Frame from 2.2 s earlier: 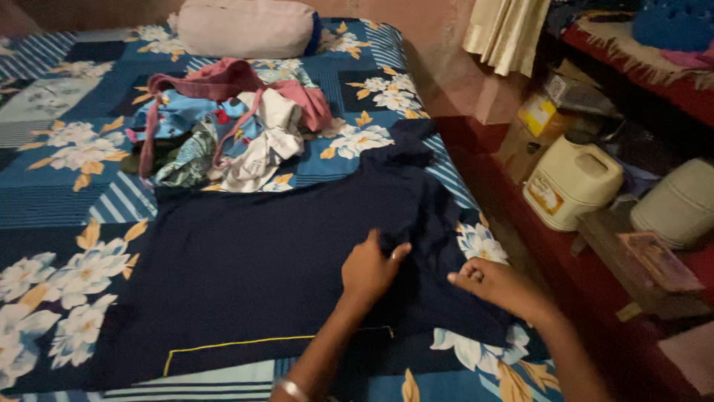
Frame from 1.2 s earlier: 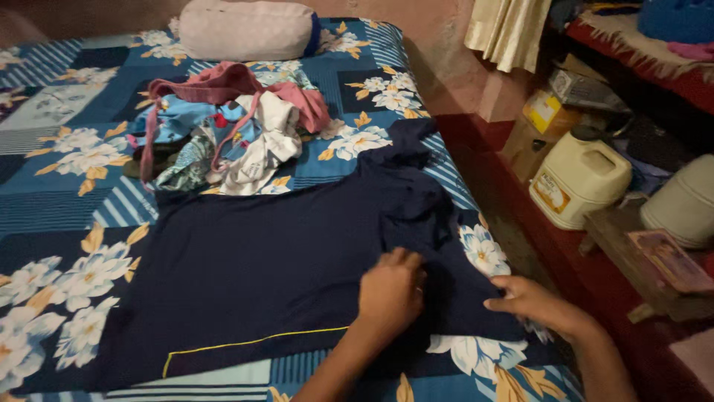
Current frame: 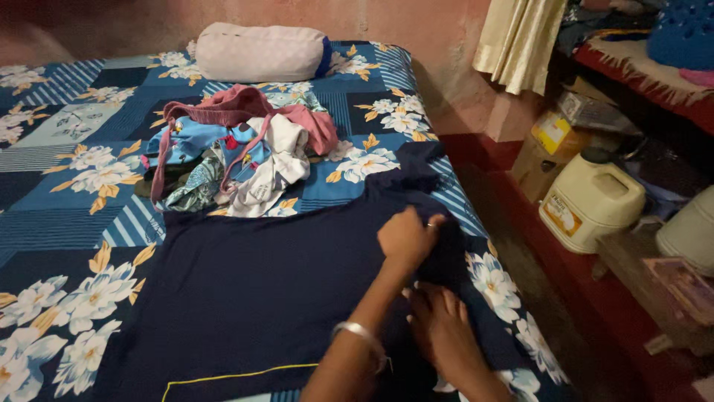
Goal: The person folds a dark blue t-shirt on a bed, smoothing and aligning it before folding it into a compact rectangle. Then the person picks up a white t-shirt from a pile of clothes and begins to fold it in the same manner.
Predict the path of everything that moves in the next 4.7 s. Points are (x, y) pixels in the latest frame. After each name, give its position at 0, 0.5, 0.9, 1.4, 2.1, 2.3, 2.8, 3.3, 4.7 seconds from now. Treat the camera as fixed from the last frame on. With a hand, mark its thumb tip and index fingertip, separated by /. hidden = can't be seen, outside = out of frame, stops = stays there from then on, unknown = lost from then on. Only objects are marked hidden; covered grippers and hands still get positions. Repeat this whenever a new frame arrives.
dark blue t-shirt: (303, 299) (299, 296) (296, 301) (300, 301) (299, 299) (299, 299) (300, 292) (284, 298) (299, 296)
left hand: (438, 218)/(414, 223) (382, 253)/(388, 255) (394, 333)/(395, 284) (274, 328)/(279, 281) (288, 373)/(279, 337) (273, 332)/(262, 326) (208, 327)/(196, 326) (157, 365)/(144, 327) (391, 349)/(381, 321)
right hand: (412, 318)/(411, 289) (417, 322)/(417, 289) (412, 314)/(411, 290) (421, 305)/(438, 278) (426, 292)/(422, 275) (435, 291)/(429, 276) (420, 326)/(412, 314) (449, 312)/(443, 307) (455, 338)/(451, 303)

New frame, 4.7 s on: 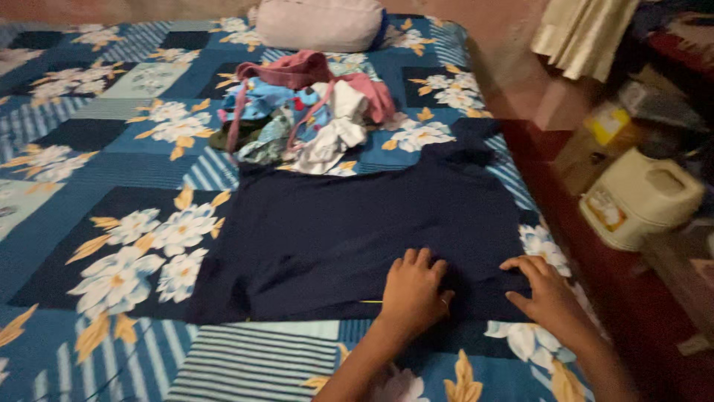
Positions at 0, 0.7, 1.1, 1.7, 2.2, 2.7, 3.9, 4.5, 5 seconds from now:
left hand: (448, 295)/(441, 271) (444, 283)/(452, 268) (428, 293)/(437, 281) (401, 287)/(405, 276) (337, 296)/(328, 274) (225, 271)/(210, 271) (286, 309)/(294, 304) (344, 306)/(297, 255) (330, 302)/(293, 256)
right hand: (505, 297)/(503, 265) (542, 290)/(541, 280) (541, 302)/(536, 280) (546, 305)/(542, 311) (444, 299)/(448, 288) (376, 290)/(386, 264) (412, 294)/(414, 290) (424, 281)/(443, 236) (378, 306)/(382, 257)

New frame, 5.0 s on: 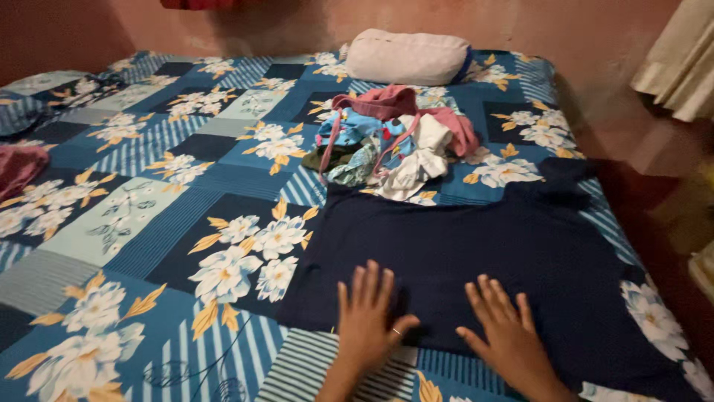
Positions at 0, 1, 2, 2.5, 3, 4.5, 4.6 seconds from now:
dark blue t-shirt: (457, 277) (450, 240) (446, 256) (442, 269) (445, 274) stops
left hand: (416, 319)/(385, 269) (555, 181)/(535, 188) (560, 258)/(569, 213) (544, 278)/(523, 255) (591, 300)/(589, 303) (398, 211)/(398, 203) (382, 205)/(381, 198)
right hand: (461, 333)/(469, 285) (577, 188)/(597, 192) (575, 239)/(569, 238) (591, 294)/(568, 286) (612, 273)/(597, 271) (491, 235)/(486, 229) (492, 239)/(489, 232)

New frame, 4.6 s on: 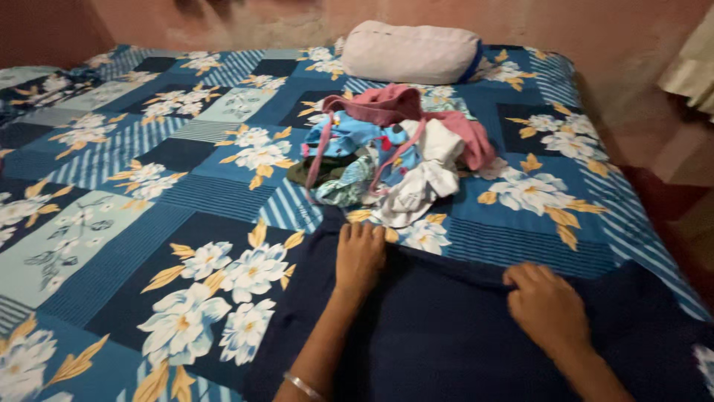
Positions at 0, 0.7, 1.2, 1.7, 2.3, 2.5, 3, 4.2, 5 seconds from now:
dark blue t-shirt: (452, 335) (430, 341) (449, 353) (445, 355) (458, 357) (454, 357) (469, 357) (454, 359) (470, 363)
left hand: (378, 242)/(377, 233) (307, 272)/(308, 272) (428, 318)/(420, 288) (581, 362)/(602, 331) (589, 336)/(586, 326) (580, 339)/(566, 319) (488, 294)/(492, 280) outside/(630, 395) outside/(623, 397)
right hand: (517, 291)/(512, 282) (482, 307)/(477, 293) (554, 304)/(566, 293) (611, 337)/(624, 308) (638, 319)/(643, 337) (632, 297)/(638, 319) (601, 303)/(620, 280) (644, 350)/(641, 329) (654, 371)/(640, 356)

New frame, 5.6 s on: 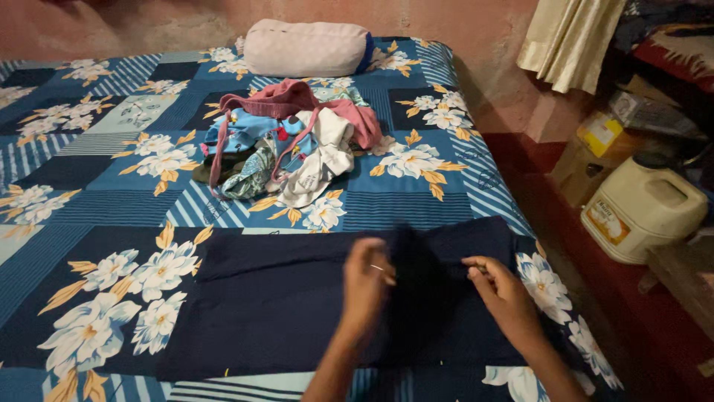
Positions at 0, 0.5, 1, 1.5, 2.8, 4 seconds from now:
dark blue t-shirt: (346, 299) (362, 297) (358, 288) (344, 286) (346, 298) (351, 292)
left hand: (383, 256)/(385, 246) (283, 245)/(234, 234) (267, 261)/(241, 229) (222, 238)/(222, 240) (425, 293)/(428, 281) (526, 355)/(486, 281)
right hand: (471, 273)/(466, 263) (429, 266)/(434, 246) (402, 224)/(407, 221) (386, 218)/(390, 214) (468, 261)/(469, 240) (497, 254)/(513, 243)

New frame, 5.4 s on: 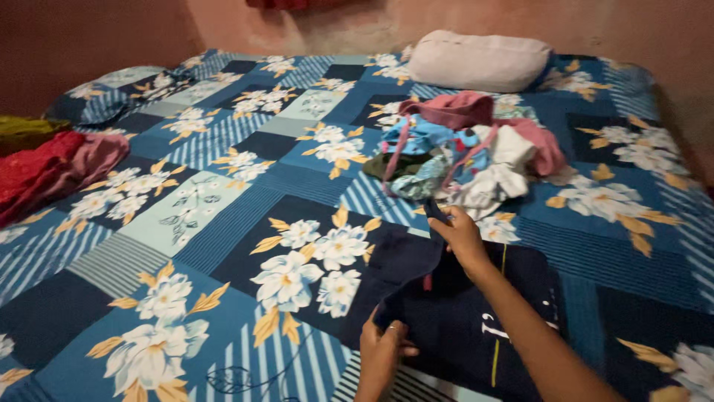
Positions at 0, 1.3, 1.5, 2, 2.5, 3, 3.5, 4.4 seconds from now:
dark blue t-shirt: (460, 307) (443, 314) (437, 309) (435, 313) (435, 312) (438, 310) stops
left hand: (400, 314)/(401, 314) (438, 346)/(399, 290) (454, 347)/(408, 286) (519, 399)/(489, 326) outside/(487, 336) outside/(502, 341) outside/(468, 332) (447, 360)/(419, 362)
right hand: (431, 223)/(435, 216) (500, 291)/(516, 260) (509, 293)/(533, 270) (487, 321)/(491, 284) (503, 314)/(525, 278) (508, 303)/(529, 274) (516, 308)/(536, 278) (482, 264)/(502, 251)

